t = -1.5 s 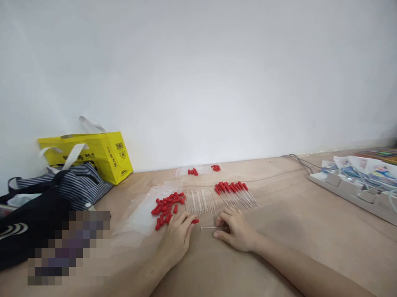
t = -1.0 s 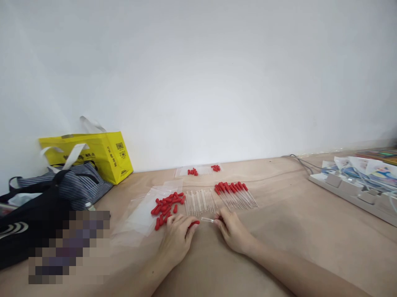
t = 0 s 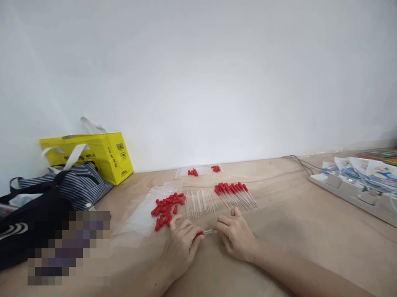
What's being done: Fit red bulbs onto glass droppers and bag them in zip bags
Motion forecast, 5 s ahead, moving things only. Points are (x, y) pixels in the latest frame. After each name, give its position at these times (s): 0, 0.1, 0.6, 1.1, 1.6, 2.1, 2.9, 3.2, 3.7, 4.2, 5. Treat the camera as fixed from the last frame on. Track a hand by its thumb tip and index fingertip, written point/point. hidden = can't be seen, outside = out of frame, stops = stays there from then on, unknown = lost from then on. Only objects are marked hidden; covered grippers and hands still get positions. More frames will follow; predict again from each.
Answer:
red rubber bulb: (199, 234) (199, 233) (200, 233) (214, 191) stops
glass dropper tube: (212, 231) (212, 231) (211, 232) (223, 200) hidden hidden (221, 202) stops
red rubber bulb: hidden hidden hidden hidden hidden hidden (198, 225) (197, 223) (199, 229) (200, 232) (199, 229)
glass dropper tube: hidden hidden hidden hidden hidden hidden (216, 220) (212, 223) (212, 227) (213, 230) (209, 230)
left hand: (201, 234)/(203, 238) (202, 234)/(203, 239) (202, 233)/(204, 238) (182, 222)/(181, 211) (177, 213)/(176, 210) (175, 207)/(175, 208) (199, 226)/(201, 228) (199, 225)/(201, 225) (201, 229)/(203, 234) (203, 233)/(204, 238) (200, 230)/(203, 235)
right hand: (220, 231)/(216, 235) (219, 230)/(216, 236) (215, 230)/(213, 237) (224, 204)/(221, 201) (218, 197)/(218, 200) (217, 197)/(217, 198) (233, 227)/(218, 222) (226, 230)/(213, 223) (222, 228)/(217, 234) (222, 230)/(217, 234) (216, 232)/(213, 236)

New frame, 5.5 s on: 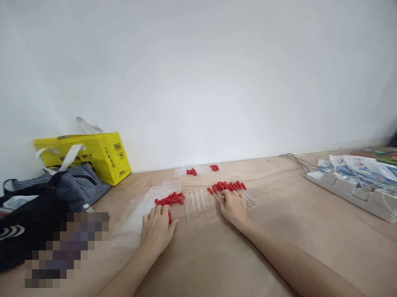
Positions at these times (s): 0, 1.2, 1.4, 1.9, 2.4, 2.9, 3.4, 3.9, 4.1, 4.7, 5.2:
red rubber bulb: hidden (171, 209) (182, 212) (198, 228) (197, 224) (200, 229) (201, 234) (196, 224) (206, 195) (213, 191) hidden
glass dropper tube: hidden hidden (211, 196) (215, 221) (211, 223) (210, 228) (211, 232) (211, 223) (217, 203) hidden hidden
left hand: (174, 219)/(171, 214) (168, 211)/(170, 209) (178, 216)/(185, 211) (198, 229)/(201, 229) (198, 225)/(201, 227) (202, 231)/(204, 234) (204, 235)/(207, 238) (197, 225)/(202, 213) (187, 220)/(187, 204) (185, 219)/(181, 214) (174, 218)/(168, 218)
right hand: (224, 199)/(222, 198) (212, 197)/(214, 200) (215, 199)/(215, 201) (222, 224)/(212, 222) (218, 228)/(211, 229) (223, 231)/(213, 234) (217, 233)/(210, 236) (217, 222)/(213, 225) (221, 205)/(220, 210) (220, 195)/(221, 198) (215, 198)/(217, 201)

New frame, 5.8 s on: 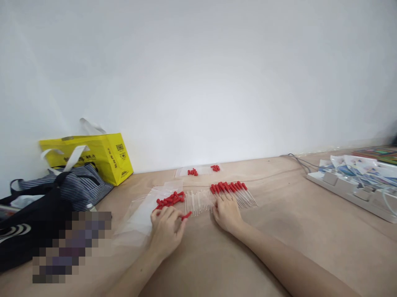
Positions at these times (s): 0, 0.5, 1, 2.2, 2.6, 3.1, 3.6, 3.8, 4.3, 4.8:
red rubber bulb: (187, 215) (198, 232) (198, 223) (201, 235) (200, 228) (220, 190) hidden hidden hidden hidden
glass dropper tube: (214, 204) (220, 222) (213, 220) (212, 233) (210, 228) (226, 198) hidden hidden hidden hidden
red rubber bulb: hidden hidden hidden hidden hidden hidden (178, 213) (190, 220) (191, 222) (199, 221)
glass dropper tube: hidden hidden hidden hidden hidden hidden hidden hidden (213, 199) (212, 222)
left hand: (183, 219)/(183, 221) (201, 234)/(202, 234) (198, 226)/(201, 226) (205, 235)/(206, 241) (203, 230)/(205, 232) (168, 220)/(166, 218) (165, 221)/(176, 214) (175, 226)/(188, 221) (189, 224)/(193, 223) (200, 222)/(204, 225)
right hand: (216, 206)/(217, 206) (225, 226)/(227, 223) (220, 220)/(220, 225) (217, 229)/(218, 237) (215, 228)/(214, 233) (226, 194)/(225, 197) (214, 198)/(217, 200) (214, 199)/(216, 201) (214, 201)/(214, 203) (218, 225)/(214, 227)

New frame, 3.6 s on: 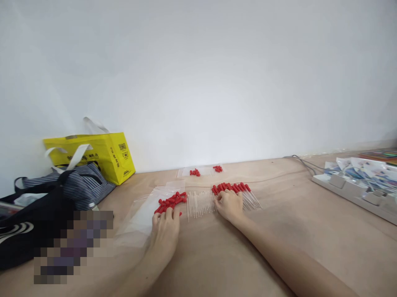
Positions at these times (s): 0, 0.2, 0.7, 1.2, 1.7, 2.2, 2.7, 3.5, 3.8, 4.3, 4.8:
red rubber bulb: (180, 214) (193, 221) (194, 223) (202, 222) (201, 227) (204, 231) (204, 229) (216, 190) (213, 190) hidden hidden
glass dropper tube: hidden hidden (216, 200) (215, 224) (215, 226) (214, 228) (213, 228) (221, 198) hidden hidden hidden
red rubber bulb: hidden hidden hidden (173, 217) (173, 217) (173, 217) (173, 217) (174, 215) (181, 215) (194, 218) (198, 230)
left hand: (168, 221)/(178, 214) (177, 226)/(190, 222) (191, 224)/(196, 224) (203, 224)/(207, 227) (204, 226)/(206, 229) (206, 231)/(209, 236) (206, 230)/(209, 234) (173, 216)/(174, 217) (179, 216)/(180, 218) (192, 221)/(198, 217) (197, 232)/(200, 232)
right hand: (217, 198)/(220, 201) (216, 200)/(218, 202) (217, 202)/(217, 204) (222, 226)/(217, 229) (223, 227)/(216, 230) (223, 228)/(217, 232) (217, 229)/(215, 234) (224, 195)/(223, 196) (219, 196)/(220, 198) (219, 198)/(219, 200) (235, 216)/(225, 214)

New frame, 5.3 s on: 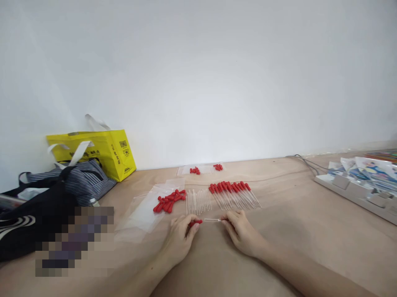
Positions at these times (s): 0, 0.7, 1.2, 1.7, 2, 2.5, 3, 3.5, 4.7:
red rubber bulb: (197, 221) (197, 226) (199, 231) (199, 230) (197, 230) (197, 230) (212, 191) hidden hidden
glass dropper tube: (214, 220) (212, 226) (213, 227) (211, 228) (211, 226) (211, 227) (218, 199) hidden hidden
red rubber bulb: hidden hidden hidden hidden hidden hidden hidden (168, 208) (201, 235)
left hand: (198, 224)/(201, 225) (200, 227)/(202, 231) (203, 231)/(205, 235) (204, 230)/(207, 231) (205, 231)/(205, 229) (206, 232)/(208, 234) (178, 212)/(178, 207) (172, 208)/(169, 208) (202, 235)/(205, 235)
right hand: (226, 221)/(222, 226) (223, 228)/(214, 232) (227, 229)/(217, 231) (219, 226)/(216, 236) (220, 223)/(217, 231) (218, 228)/(213, 234) (220, 203)/(216, 199) (213, 198)/(213, 200) (234, 223)/(225, 225)

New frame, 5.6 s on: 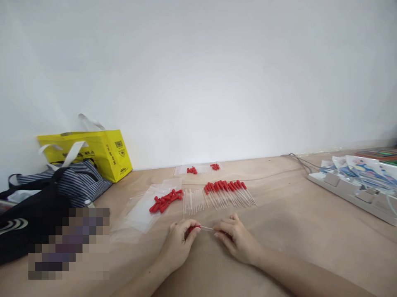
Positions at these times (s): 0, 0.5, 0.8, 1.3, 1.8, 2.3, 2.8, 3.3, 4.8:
red rubber bulb: (195, 228) (196, 232) (196, 233) (197, 236) (197, 227) (238, 186) hidden hidden hidden
glass dropper tube: (210, 229) (210, 229) (211, 231) (210, 234) (209, 227) (243, 195) hidden hidden hidden
red rubber bulb: hidden hidden hidden hidden hidden hidden (161, 206) (192, 225) (194, 227)
left hand: (199, 227)/(201, 230) (200, 231)/(202, 235) (200, 233)/(201, 237) (202, 236)/(202, 240) (202, 229)/(202, 229) (168, 207)/(165, 202) (163, 205)/(163, 208) (192, 227)/(197, 228) (197, 229)/(200, 230)
right hand: (218, 233)/(215, 239) (225, 227)/(215, 232) (224, 233)/(215, 237) (216, 233)/(214, 241) (213, 230)/(213, 237) (238, 190)/(238, 193) (214, 195)/(216, 199) (209, 195)/(208, 196) (218, 233)/(210, 237)

